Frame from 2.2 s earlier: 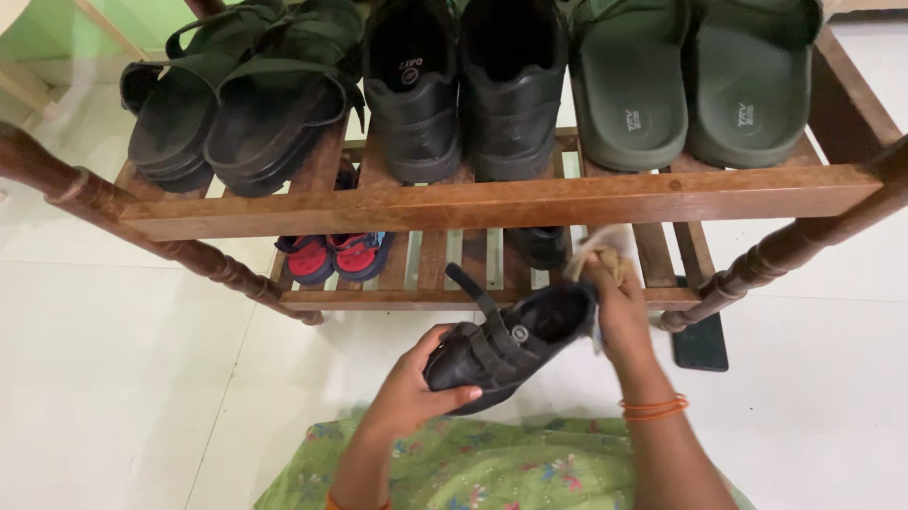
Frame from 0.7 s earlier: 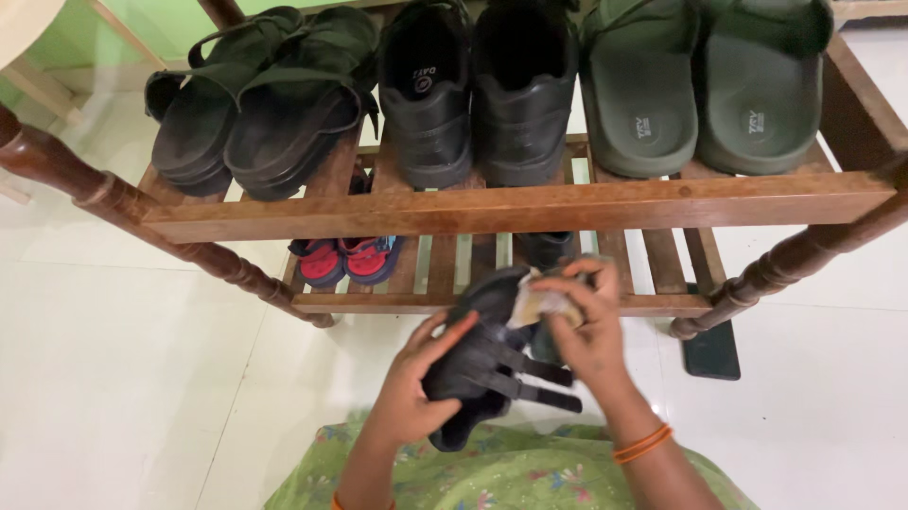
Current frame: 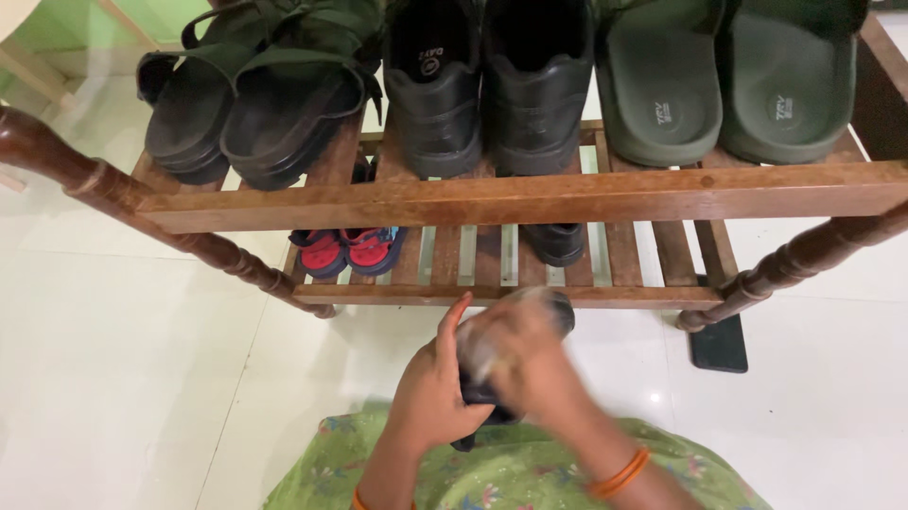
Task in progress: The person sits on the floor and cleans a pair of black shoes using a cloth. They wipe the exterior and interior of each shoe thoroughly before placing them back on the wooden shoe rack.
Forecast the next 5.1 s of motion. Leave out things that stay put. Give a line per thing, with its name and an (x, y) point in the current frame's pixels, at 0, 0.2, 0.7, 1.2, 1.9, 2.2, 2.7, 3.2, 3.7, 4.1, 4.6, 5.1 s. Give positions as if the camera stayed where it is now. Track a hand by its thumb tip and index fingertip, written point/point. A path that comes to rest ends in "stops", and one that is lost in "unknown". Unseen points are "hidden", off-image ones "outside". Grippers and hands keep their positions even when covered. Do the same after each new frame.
small black velcro-strap shoe: (497, 363) (490, 383) (487, 377) (428, 318) (410, 312) (482, 300) (462, 295) (459, 305) (450, 307) (400, 307) (474, 359) (505, 332)
beige patterned cleaning cloth: (487, 347) (493, 353) (547, 325) (481, 353) (478, 351) (551, 273) (554, 288) (508, 286) (490, 311) (542, 320) (536, 413) (554, 397)
left hand: (487, 394)/(459, 297) (485, 400)/(445, 293) (456, 390)/(465, 303) (405, 351)/(405, 278) (414, 341)/(370, 296) (396, 323)/(380, 295) (448, 336)/(392, 303) (476, 359)/(403, 297) (437, 355)/(378, 296) (326, 344)/(336, 300) (418, 311)/(434, 294) (466, 341)/(482, 342)
right hand: (498, 367)/(476, 327) (510, 359)/(482, 330) (544, 337)/(515, 307) (473, 370)/(469, 348) (442, 397)/(454, 345) (543, 322)/(531, 302) (524, 316)/(544, 275) (512, 330)/(497, 288) (499, 368)/(474, 339) (545, 307)/(534, 287) (493, 338)/(484, 320) (557, 297)/(540, 325)

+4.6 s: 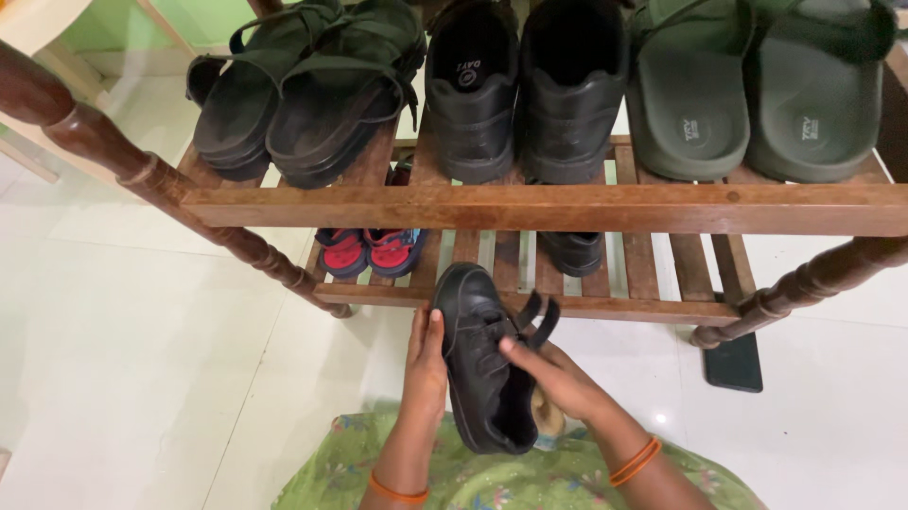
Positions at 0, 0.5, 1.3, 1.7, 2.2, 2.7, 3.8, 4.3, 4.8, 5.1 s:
small black velcro-strap shoe: (485, 361) (516, 335) (497, 301) (505, 304) (461, 300) (483, 317) (481, 307) (490, 324) (479, 317) (482, 321)
beige patterned cleaning cloth: (546, 417) (564, 401) (507, 397) (512, 399) (566, 410) (521, 303) (524, 387) (540, 396) (539, 338) (533, 357)
left hand: (431, 313)/(447, 296) (479, 343)/(494, 345) (479, 336)/(479, 329) (497, 350)/(494, 344) (460, 329)/(452, 310) (500, 350)/(508, 335) (486, 349)/(484, 319) (454, 322)/(484, 316) (447, 323)/(464, 313) (485, 338)/(453, 279)
right hand: (505, 341)/(495, 323) (568, 302)/(550, 329) (532, 322)/(545, 291) (544, 325)/(526, 310) (515, 371)/(526, 368) (505, 343)/(488, 301) (512, 339)/(520, 307) (526, 324)/(529, 318) (510, 372)/(502, 332) (512, 378)/(499, 328)

